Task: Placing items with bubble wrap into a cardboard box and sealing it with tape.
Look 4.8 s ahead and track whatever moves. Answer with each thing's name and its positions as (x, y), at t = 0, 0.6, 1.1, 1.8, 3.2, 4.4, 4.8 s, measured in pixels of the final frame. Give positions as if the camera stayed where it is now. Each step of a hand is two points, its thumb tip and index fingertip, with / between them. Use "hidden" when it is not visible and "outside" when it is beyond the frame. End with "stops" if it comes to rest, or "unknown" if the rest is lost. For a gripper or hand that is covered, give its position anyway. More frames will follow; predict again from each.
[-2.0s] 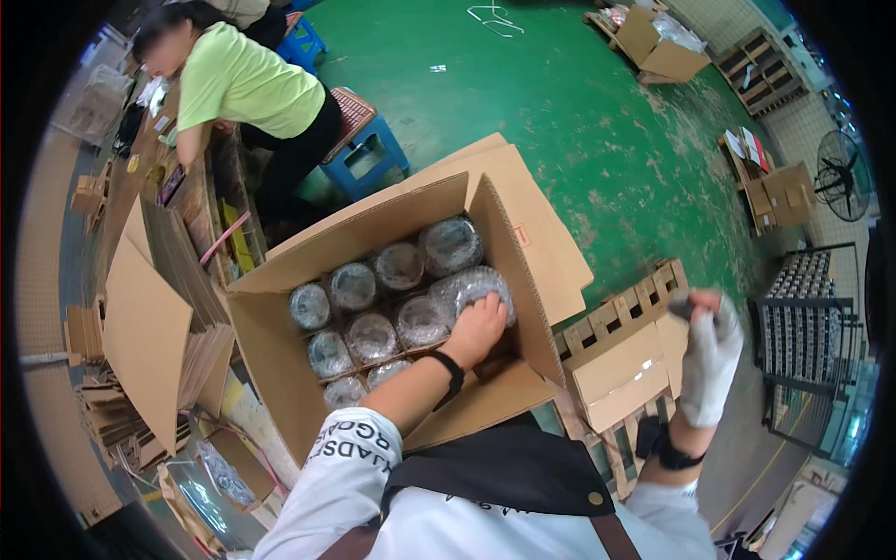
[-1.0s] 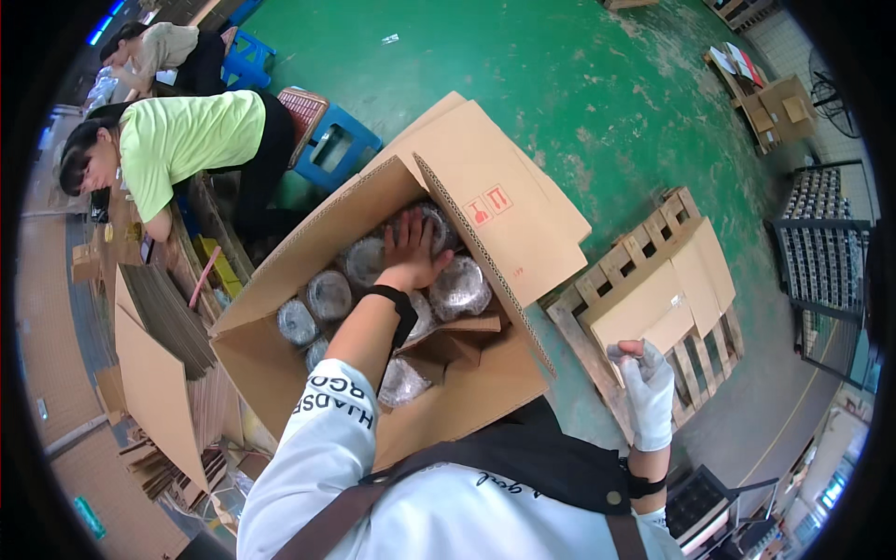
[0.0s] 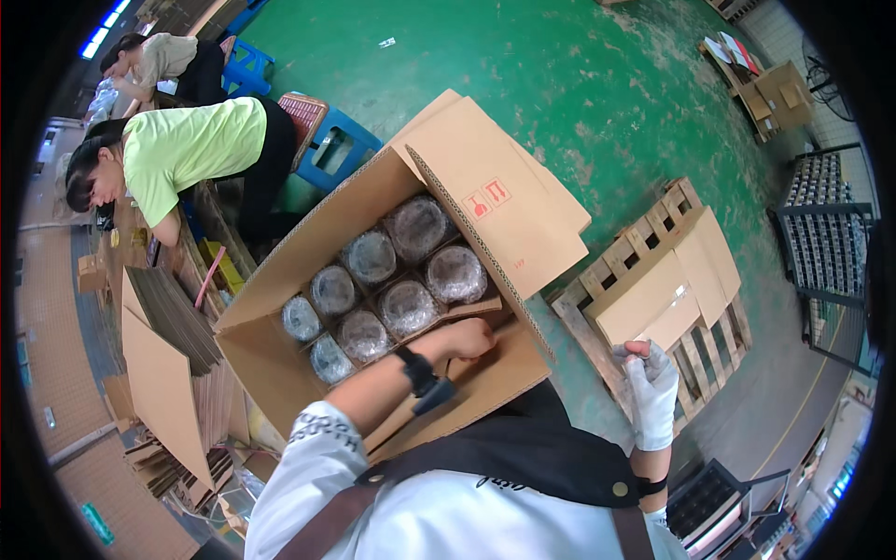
bubble-wrapped jar: hidden hidden outside outside (408, 355) (441, 344) (435, 341)
bubble-wrapped jar: hidden hidden outside outside (480, 327) (471, 323) (471, 323)
left hand: (496, 344)/(488, 351) (430, 372)/(451, 323) outside outside (427, 376)/(400, 362) (465, 356)/(465, 320) (456, 359)/(444, 333)
right hand: (630, 360)/(626, 348) (520, 431)/(503, 420) outside outside (499, 345)/(489, 329) (590, 315)/(584, 292) (550, 289)/(562, 280)

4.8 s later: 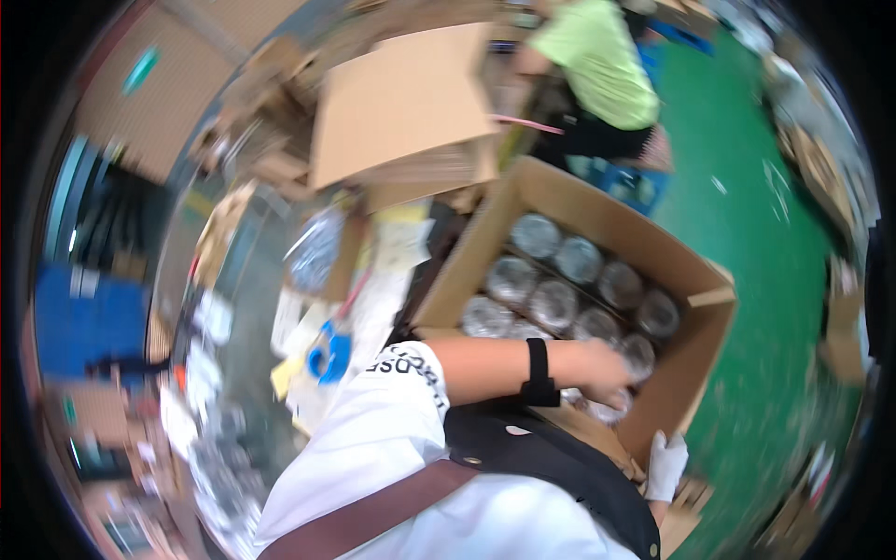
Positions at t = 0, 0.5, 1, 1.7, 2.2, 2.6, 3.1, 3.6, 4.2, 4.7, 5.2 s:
large cardboard box: (577, 308) (580, 288) (582, 297) stops
bunch of bagged black rings: hidden hidden hidden (309, 276) (276, 269) (275, 277) (254, 305) (373, 264) (529, 262) (561, 298) (569, 317)
bagged black ring: hidden hidden hidden hidden hidden hidden (387, 186) (527, 227) stops
left hand: (601, 398)/(608, 377) (448, 309)/(446, 302) (351, 287)/(347, 290) (305, 290)/(304, 268) (278, 274)/(287, 263) (271, 274)/(279, 265) (251, 309)/(251, 301) (352, 272)/(363, 246) (528, 261)/(543, 248) (563, 301)/(574, 290) (574, 304)/(581, 304)
right hand: (662, 431)/(668, 435) (703, 362)/(718, 360) (737, 339)/(746, 335) (326, 271)/(326, 259) (280, 267)/(280, 248) (288, 261)/(288, 245) (321, 187)/(334, 181) (532, 216)/(540, 218) (576, 240)/(582, 231) (642, 259)/(654, 258) (656, 272)/(666, 266)

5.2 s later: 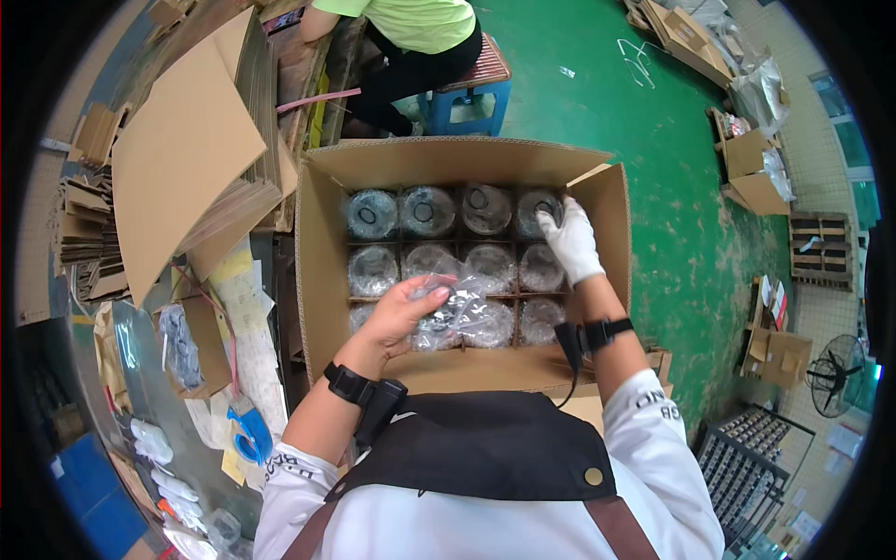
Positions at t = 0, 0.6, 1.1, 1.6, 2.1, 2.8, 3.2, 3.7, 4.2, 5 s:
bunch of bagged black rings: (448, 308) (450, 310) (434, 299) (365, 323) (324, 363) (301, 387) (358, 360) (363, 345) (398, 353) hidden
bagged black ring: hidden hidden (490, 268) (429, 272) stops
bagged black ring: hidden hidden hidden hidden (344, 283) (359, 269) stops
left hand: (447, 295)/(456, 287) (446, 326)/(459, 285) (430, 305)/(441, 271) (363, 321)/(363, 279) (319, 372)/(297, 318) (304, 389)/(302, 340) (343, 379)/(366, 308) (365, 353)/(374, 331) (410, 350)/(415, 320) (210, 227)/(158, 198)
right hand: (533, 213)/(543, 202) (540, 249)/(559, 233) (493, 274)/(497, 265) (443, 262)/(453, 237) (354, 263)/(356, 260) (367, 316)/(373, 299) (368, 362)/(363, 315) (433, 321)/(436, 303) (490, 331)/(489, 302) (537, 296)/(533, 276)

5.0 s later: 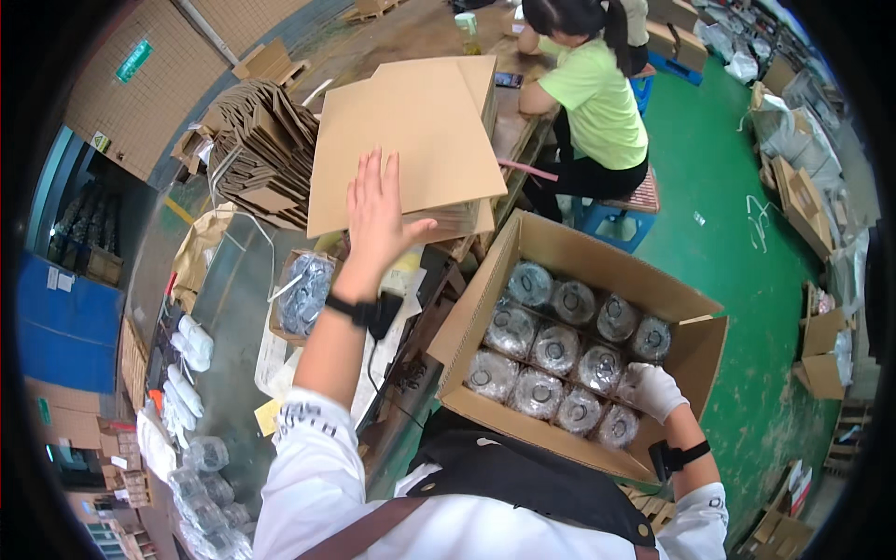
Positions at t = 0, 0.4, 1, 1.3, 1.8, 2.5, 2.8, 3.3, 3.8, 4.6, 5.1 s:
large cardboard box: (574, 350) (574, 350) (574, 350) (584, 351) (562, 353) (557, 351) (560, 351) (501, 330) (558, 337) stops
flat cardboard sheet: (399, 147) (490, 210) (607, 325) (569, 358) (572, 341) hidden hidden hidden hidden hidden hidden
blue tape dispenser: (320, 399) (320, 399) (320, 399) (320, 399) (320, 399) (320, 399) (320, 399) (329, 408) (535, 349) (596, 364) (513, 325)
left hand: (420, 217)/(396, 165) (374, 259)/(412, 217) (451, 287)/(461, 257) (473, 310)/(476, 292) (593, 380)/(542, 346) (552, 417)/(547, 378) (565, 338)/(563, 312) (478, 383)/(470, 354) (535, 368)/(533, 331) (573, 334)/(575, 346) (476, 309)/(474, 313)
right hand: (629, 396)/(631, 380) (684, 381)/(750, 326) (645, 380)/(641, 366) (596, 433)/(618, 403) (590, 425)/(604, 409) (607, 383)/(608, 346) (459, 365)/(444, 350) (346, 411)/(334, 386) (548, 371)/(551, 323) (613, 371)/(612, 353) (535, 347)/(542, 318)

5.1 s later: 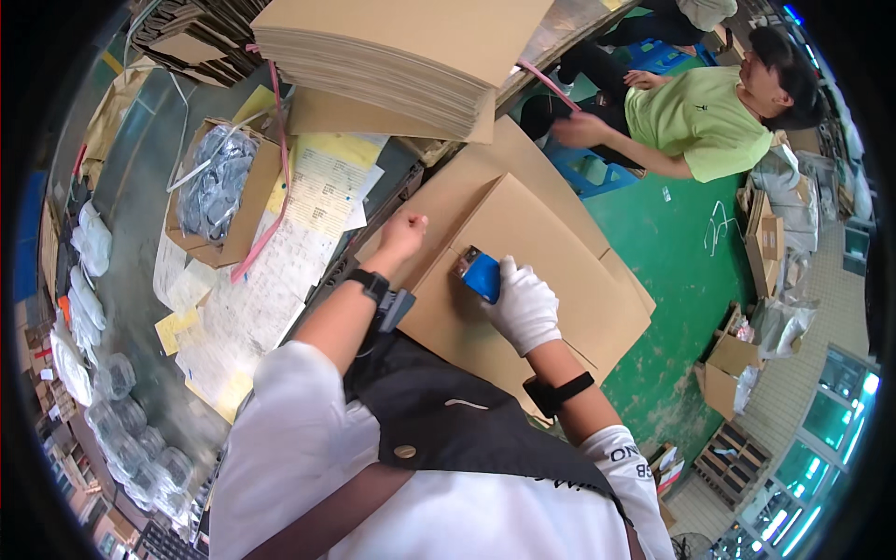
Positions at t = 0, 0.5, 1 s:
blue tape dispenser: (482, 274) (497, 289) (615, 389)
left hand: (428, 222)/(424, 224) (468, 227)/(462, 227) (572, 355)/(579, 324)
right hand: (497, 302)/(513, 272) (509, 304)/(506, 301) (624, 394)/(617, 392)

